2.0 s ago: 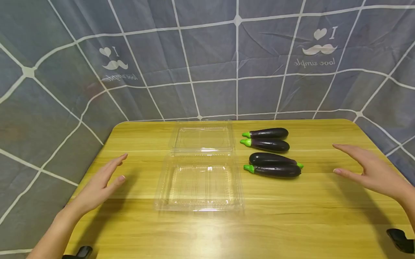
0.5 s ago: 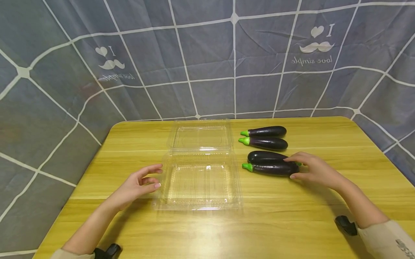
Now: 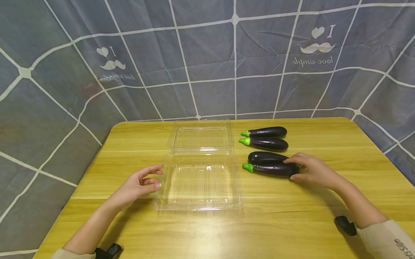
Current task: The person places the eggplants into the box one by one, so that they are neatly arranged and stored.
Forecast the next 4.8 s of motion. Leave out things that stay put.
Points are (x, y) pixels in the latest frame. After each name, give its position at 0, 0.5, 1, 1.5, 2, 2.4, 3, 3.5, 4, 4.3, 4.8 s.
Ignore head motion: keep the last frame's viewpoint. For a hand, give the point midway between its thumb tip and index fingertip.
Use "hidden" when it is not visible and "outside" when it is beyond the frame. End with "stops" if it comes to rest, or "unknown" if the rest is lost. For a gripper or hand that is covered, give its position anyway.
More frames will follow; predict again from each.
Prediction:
dark purple eggplant: (273, 170) (272, 171) (271, 171) (271, 169) (271, 166) (271, 164) (269, 162) (257, 160) (236, 157) (225, 156) (212, 158)
right hand: (285, 171) (284, 173) (283, 174) (284, 172) (285, 169) (285, 167) (283, 164) (270, 161) (251, 158) (239, 157) (225, 158)

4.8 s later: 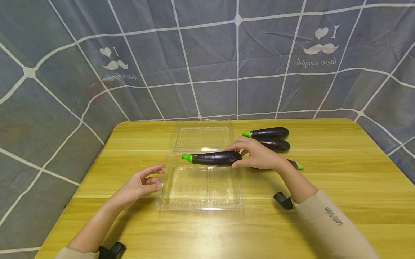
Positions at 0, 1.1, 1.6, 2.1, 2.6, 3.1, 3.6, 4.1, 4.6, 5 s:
dark purple eggplant: (214, 158) (202, 163) (200, 166) (201, 169) stops
right hand: (226, 159) (211, 164) (209, 166) (209, 169) (210, 172) (211, 172) (212, 165) (224, 159) (243, 159) (259, 161)

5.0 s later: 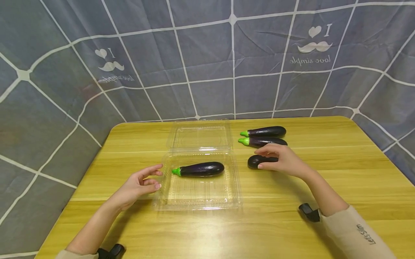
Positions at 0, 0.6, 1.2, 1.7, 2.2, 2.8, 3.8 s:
right hand: (255, 161) (277, 158) (287, 159) (286, 160) (282, 161) (279, 162) (274, 160)

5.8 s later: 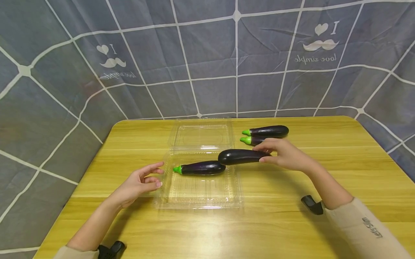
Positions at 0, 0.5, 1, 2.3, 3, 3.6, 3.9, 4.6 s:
dark purple eggplant: (244, 156) (232, 158) (219, 162) (202, 171) (196, 177) (195, 178) stops
right hand: (255, 157) (242, 158) (228, 162) (209, 169) (201, 176) (201, 179) (201, 179) (212, 167)

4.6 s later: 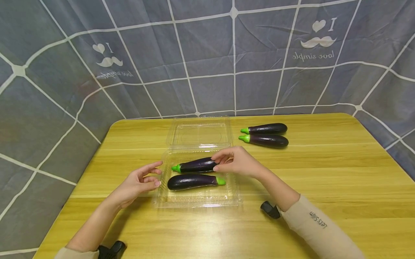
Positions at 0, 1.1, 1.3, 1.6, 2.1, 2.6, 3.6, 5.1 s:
right hand: (211, 166) (246, 152) (253, 150) (263, 147) (275, 143) (281, 138) (277, 136) (274, 140)

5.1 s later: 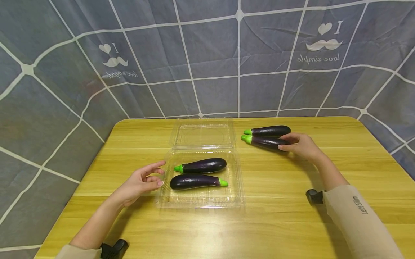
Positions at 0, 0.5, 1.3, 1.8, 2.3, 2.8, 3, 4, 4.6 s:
dark purple eggplant: (268, 142) (270, 143) (271, 146) (268, 150) (265, 155) (256, 161) (252, 165) (226, 173) (212, 180)
right hand: (277, 143) (280, 144) (282, 146) (280, 149) (277, 154) (269, 160) (266, 163) (240, 170) (224, 176)

